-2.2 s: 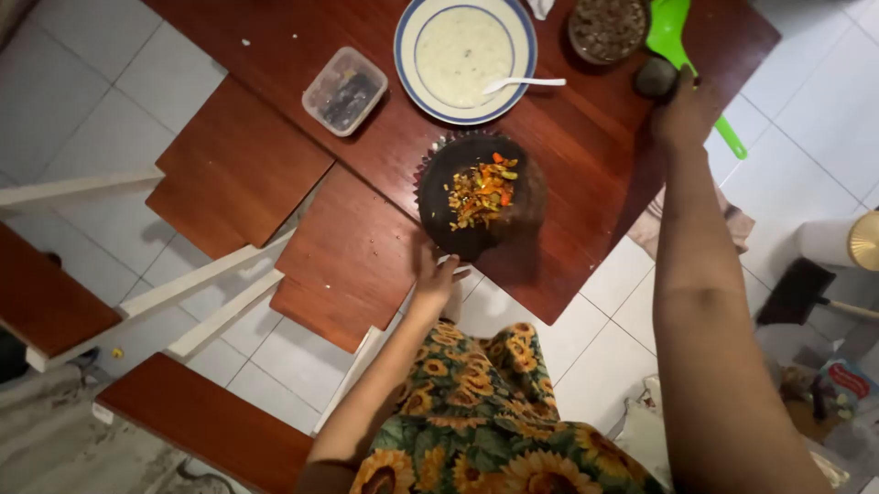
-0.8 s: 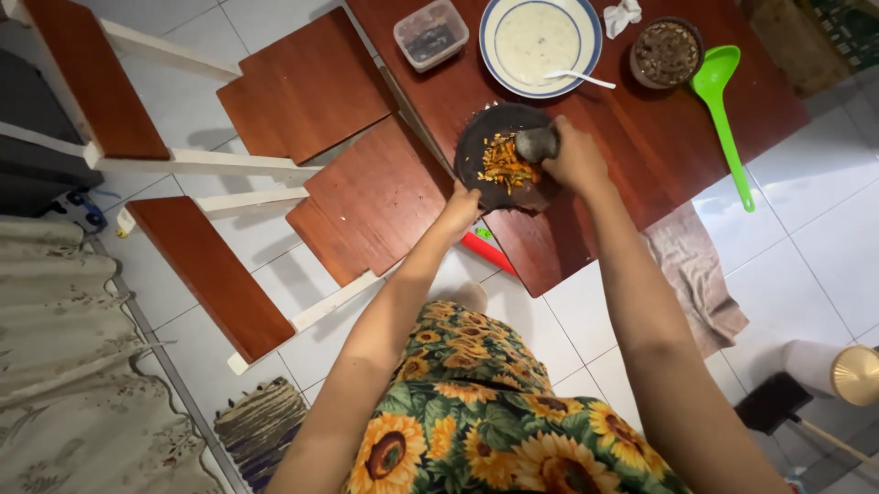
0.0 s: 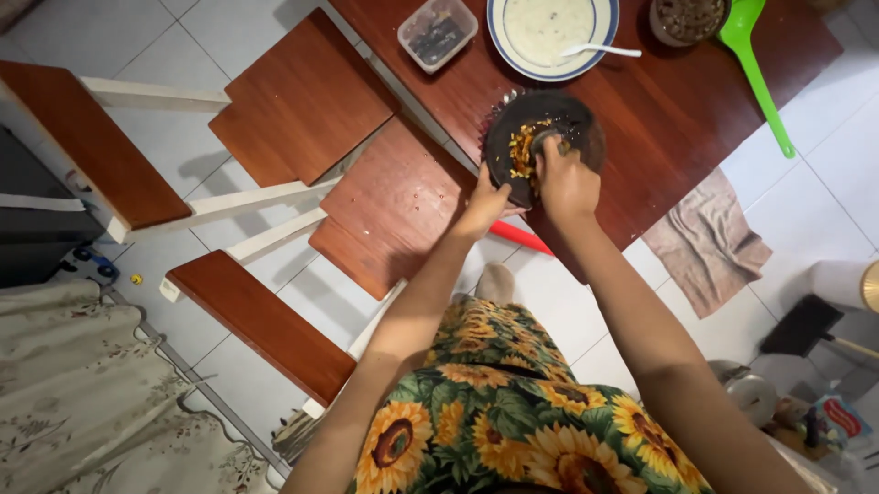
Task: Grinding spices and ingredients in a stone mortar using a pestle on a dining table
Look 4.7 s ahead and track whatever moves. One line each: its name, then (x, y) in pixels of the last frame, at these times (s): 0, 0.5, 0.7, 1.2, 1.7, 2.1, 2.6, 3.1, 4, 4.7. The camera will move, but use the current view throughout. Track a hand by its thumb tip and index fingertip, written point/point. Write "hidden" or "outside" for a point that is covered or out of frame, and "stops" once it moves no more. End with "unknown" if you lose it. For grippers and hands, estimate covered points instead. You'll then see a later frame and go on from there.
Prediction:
grey stone pestle: (547, 144) (540, 154) (534, 159) (543, 124) (533, 148) (548, 139) (534, 141) (524, 169) (558, 174) (539, 155)
right hand: (539, 156)/(556, 136) (538, 152)/(558, 130) (528, 170)/(545, 153) (551, 110)/(566, 101) (528, 156)/(544, 141) (552, 127)/(566, 121) (529, 149)/(546, 135) (521, 176)/(538, 160) (573, 172)/(578, 171) (533, 164)/(550, 149)

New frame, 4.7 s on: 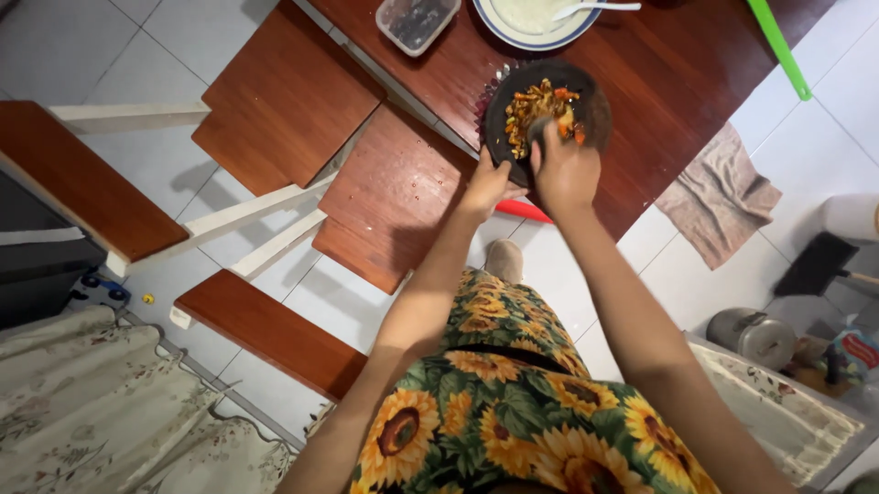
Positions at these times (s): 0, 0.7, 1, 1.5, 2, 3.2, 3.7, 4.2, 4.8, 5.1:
grey stone pestle: (541, 130) (531, 123) (536, 132) (557, 83) (542, 111) (541, 110) (539, 127) (536, 143) (540, 101) (534, 141)
right hand: (536, 141)/(553, 122) (525, 132)/(542, 118) (536, 128)/(550, 107) (568, 62)/(579, 65) (539, 95)/(554, 86) (533, 123)/(554, 104) (533, 142)/(548, 128) (534, 145)/(550, 122) (537, 105)/(553, 91) (534, 135)/(548, 119)

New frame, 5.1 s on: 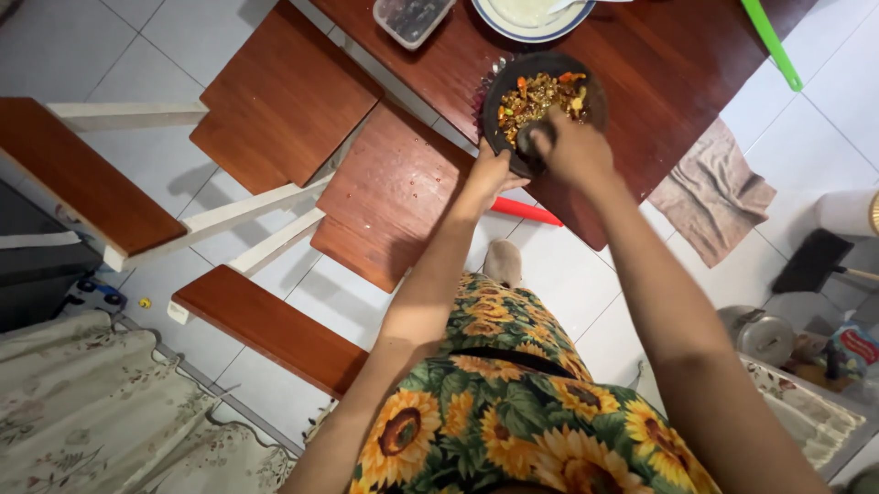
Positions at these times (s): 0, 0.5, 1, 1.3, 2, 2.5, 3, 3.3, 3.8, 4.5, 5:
grey stone pestle: (533, 139) (538, 108) (527, 82) (529, 126) (523, 133) (538, 83) (524, 107) (531, 118) (541, 116) (544, 97) (528, 126)
left hand: (506, 151)/(501, 131) (508, 149)/(499, 125) (506, 152)/(501, 132) (508, 153)/(503, 131) (508, 147)/(486, 126) (507, 157)/(498, 133) (503, 152)/(494, 126) (509, 146)/(490, 123) (505, 144)/(485, 123) (505, 146)/(493, 124) (504, 144)/(497, 124)
right hand: (534, 132)/(547, 116) (533, 115)/(550, 93) (523, 67)/(541, 52) (527, 117)/(541, 98) (519, 145)/(532, 134) (540, 70)/(554, 67) (519, 115)/(527, 95) (529, 126)/(542, 114) (549, 100)/(558, 95) (545, 85)/(560, 69) (524, 136)/(539, 124)

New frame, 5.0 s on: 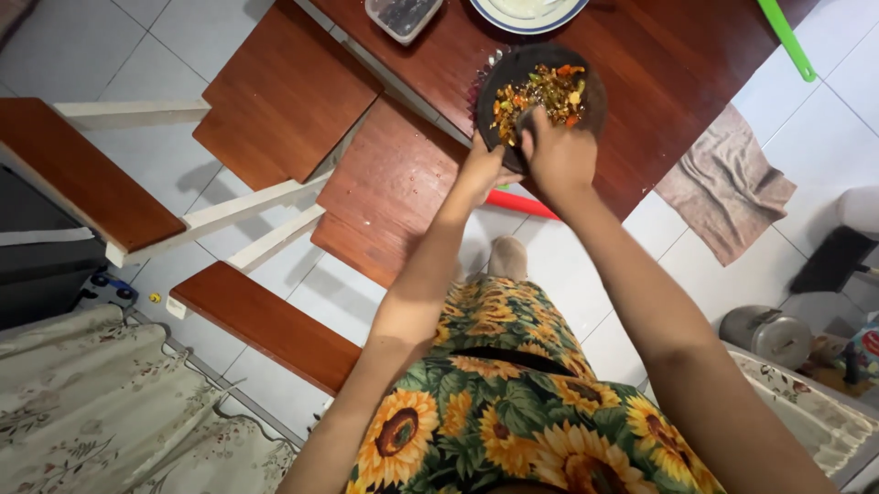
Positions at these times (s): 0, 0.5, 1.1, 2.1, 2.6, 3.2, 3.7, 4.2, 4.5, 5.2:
grey stone pestle: (529, 122) (509, 85) (520, 119) (503, 125) (509, 131) (532, 106) (506, 136) (532, 101) (530, 140) (524, 109)
left hand: (505, 141)/(498, 121) (497, 144)/(486, 118) (501, 146)/(479, 113) (497, 149)/(477, 119) (498, 150)/(476, 117) (495, 137)/(482, 106) (487, 135)/(470, 107) stops
right hand: (525, 132)/(540, 120) (502, 83)/(510, 54) (517, 136)/(524, 116) (503, 132)/(502, 107) (503, 147)/(517, 125) (537, 95)/(553, 77) (499, 149)/(511, 129) (532, 97)/(552, 72) (530, 141)/(544, 121) (525, 97)/(539, 80)

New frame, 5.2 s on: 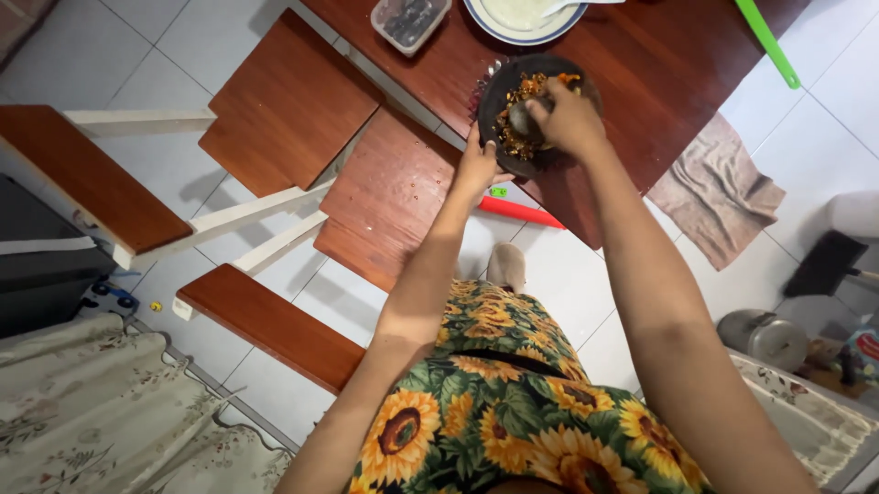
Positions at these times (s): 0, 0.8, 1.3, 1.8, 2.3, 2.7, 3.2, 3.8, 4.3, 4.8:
grey stone pestle: (526, 117) (537, 117) (518, 125) (523, 124) (518, 141) (523, 125) (577, 79) (542, 129) (564, 111) (541, 135)
left hand: (491, 139)/(476, 116) (497, 154)/(487, 126) (500, 152)/(489, 123) (497, 150)/(481, 123) (500, 144)/(485, 120) (497, 148)/(481, 123) (503, 156)/(490, 130) (507, 156)/(486, 130) stops
right hand: (527, 105)/(540, 89) (540, 99)/(552, 93) (513, 115)/(521, 100) (519, 137)/(533, 117) (514, 146)/(523, 125) (513, 139)/(524, 117) (587, 59)/(598, 61) (536, 128)/(550, 105) (567, 102)/(583, 96) (530, 148)/(544, 129)

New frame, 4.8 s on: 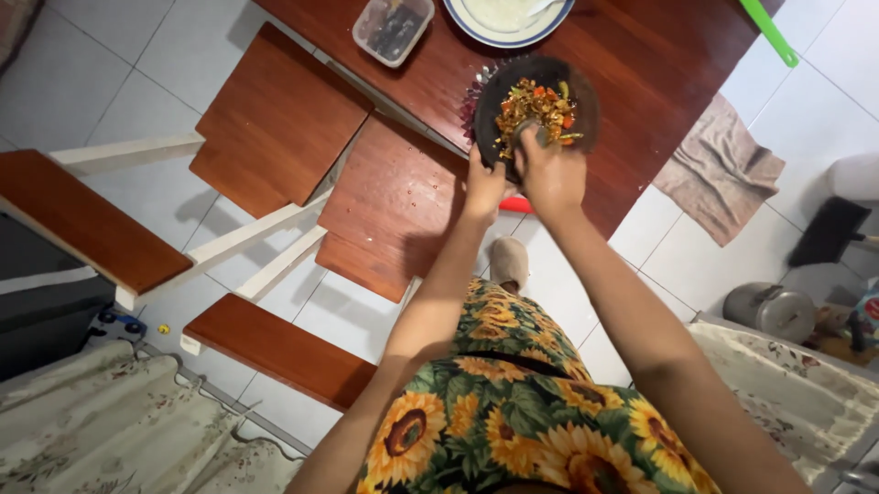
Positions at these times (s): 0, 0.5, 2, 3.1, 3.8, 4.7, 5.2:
grey stone pestle: (529, 134) (584, 115) (536, 128) (540, 113) (552, 130) (554, 138) (554, 100)
right hand: (518, 148)/(530, 128) (593, 100)/(610, 96) (532, 133)/(542, 117) (535, 129)/(545, 110) (558, 116)/(570, 120) (553, 144)/(565, 117) (555, 89)/(567, 83)

